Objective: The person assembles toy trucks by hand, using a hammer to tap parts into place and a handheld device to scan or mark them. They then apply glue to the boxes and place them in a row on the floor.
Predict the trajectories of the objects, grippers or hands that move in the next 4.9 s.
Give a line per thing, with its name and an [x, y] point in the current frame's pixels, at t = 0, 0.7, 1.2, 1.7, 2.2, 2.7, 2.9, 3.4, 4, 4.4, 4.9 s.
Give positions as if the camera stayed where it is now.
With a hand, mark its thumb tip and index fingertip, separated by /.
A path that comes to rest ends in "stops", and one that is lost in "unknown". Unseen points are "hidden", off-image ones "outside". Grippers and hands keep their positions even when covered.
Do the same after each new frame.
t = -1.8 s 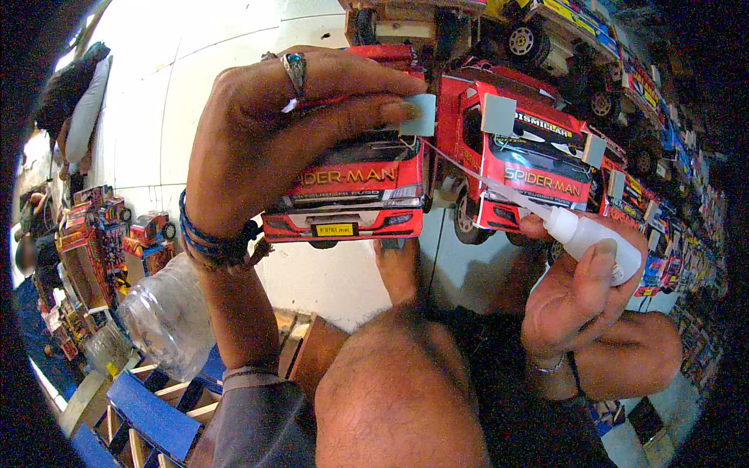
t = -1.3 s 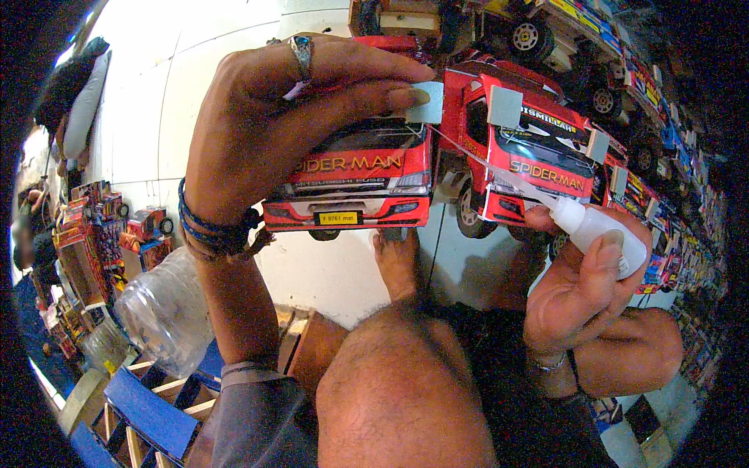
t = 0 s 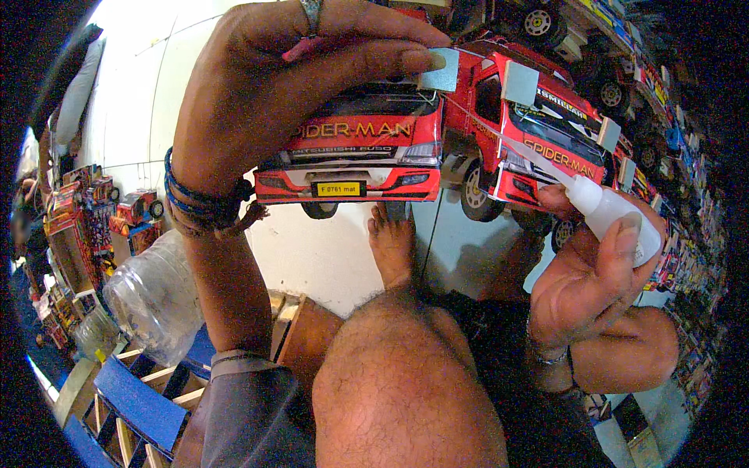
small white glue bottle: [611, 218] [596, 225] [588, 220] [594, 228] [611, 238] [504, 217] [504, 220] [489, 202] [488, 192] [485, 192] [515, 212]
left hand: [402, 66]/[423, 43] [400, 68]/[419, 44] [399, 70]/[417, 47] [406, 67]/[423, 46] [412, 53]/[425, 29] [251, 56]/[273, 49] [271, 62]/[290, 64] [283, 58]/[287, 66] stops
right hand: [621, 218]/[621, 184] [602, 236]/[600, 190] [598, 223]/[594, 187] [608, 230]/[595, 194] [622, 247]/[617, 207] [482, 238]/[498, 180] [488, 237]/[508, 182] [481, 210]/[492, 166] [477, 201]/[485, 162] [488, 201]/[488, 162] [514, 218]/[513, 175]

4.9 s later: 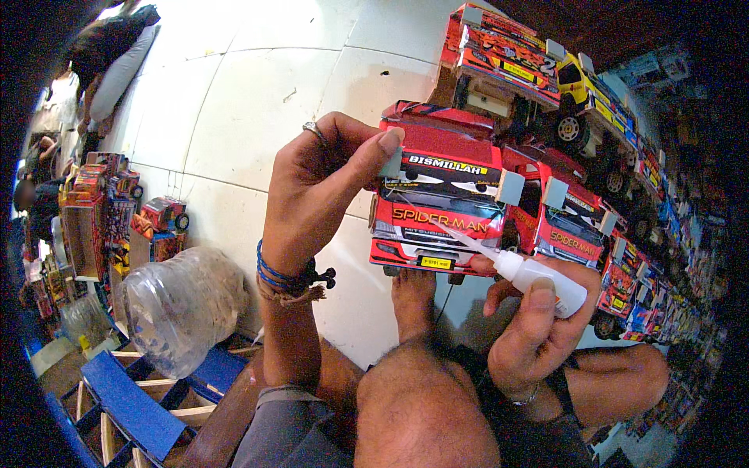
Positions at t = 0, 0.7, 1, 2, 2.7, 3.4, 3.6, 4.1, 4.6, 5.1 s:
small white glue bottle: [542, 283] [539, 274] [546, 276] [646, 114] [571, 76] [567, 78] [568, 77] [567, 78] [571, 74] [574, 74]
left hand: [392, 139]/[386, 143] [392, 140]/[386, 145] [390, 138]/[385, 145] [447, 15]/[435, 15] [470, 17]/[450, 29] stops
right hand: [543, 287]/[541, 258] [544, 275]/[534, 254] [550, 274]/[543, 257] [658, 109]/[635, 95] [575, 63]/[561, 68] [570, 61]/[559, 73] [571, 62]/[557, 71] [571, 63]/[559, 69] [571, 56]/[565, 66] [577, 58]/[571, 69]

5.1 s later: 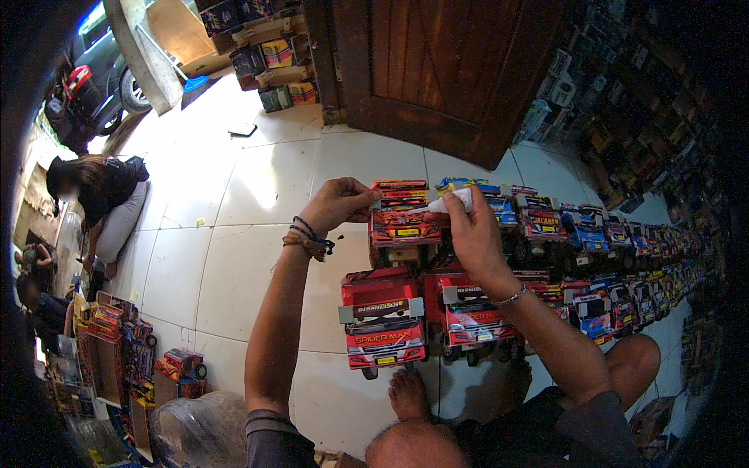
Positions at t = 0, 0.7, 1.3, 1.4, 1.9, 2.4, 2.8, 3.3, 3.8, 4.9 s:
small white glue bottle: [452, 201] [504, 204] [508, 205] [512, 204] [576, 230] [683, 283] [589, 415] [575, 400] stops
metal staple gun with yellow grip: hidden hidden hidden hidden [612, 441] [612, 441] [612, 441] [612, 441] [612, 441] [629, 429]
left hand: [377, 191]/[371, 200] [374, 190]/[368, 194] [426, 193]/[424, 189] [425, 192]/[423, 189] [462, 226]/[457, 215] [641, 311]/[656, 269] [602, 342]/[616, 331] [594, 347]/[602, 335] [595, 336]/[598, 325] [611, 297]/[609, 292]
right hand: [447, 192]/[452, 196] [500, 196]/[495, 198] [507, 196]/[499, 198] [511, 196]/[502, 197] [583, 240]/[567, 227] [666, 302]/[671, 281] [585, 409]/[585, 415] [571, 397]/[571, 400] [567, 397]/[572, 401] [642, 428]/[641, 427]

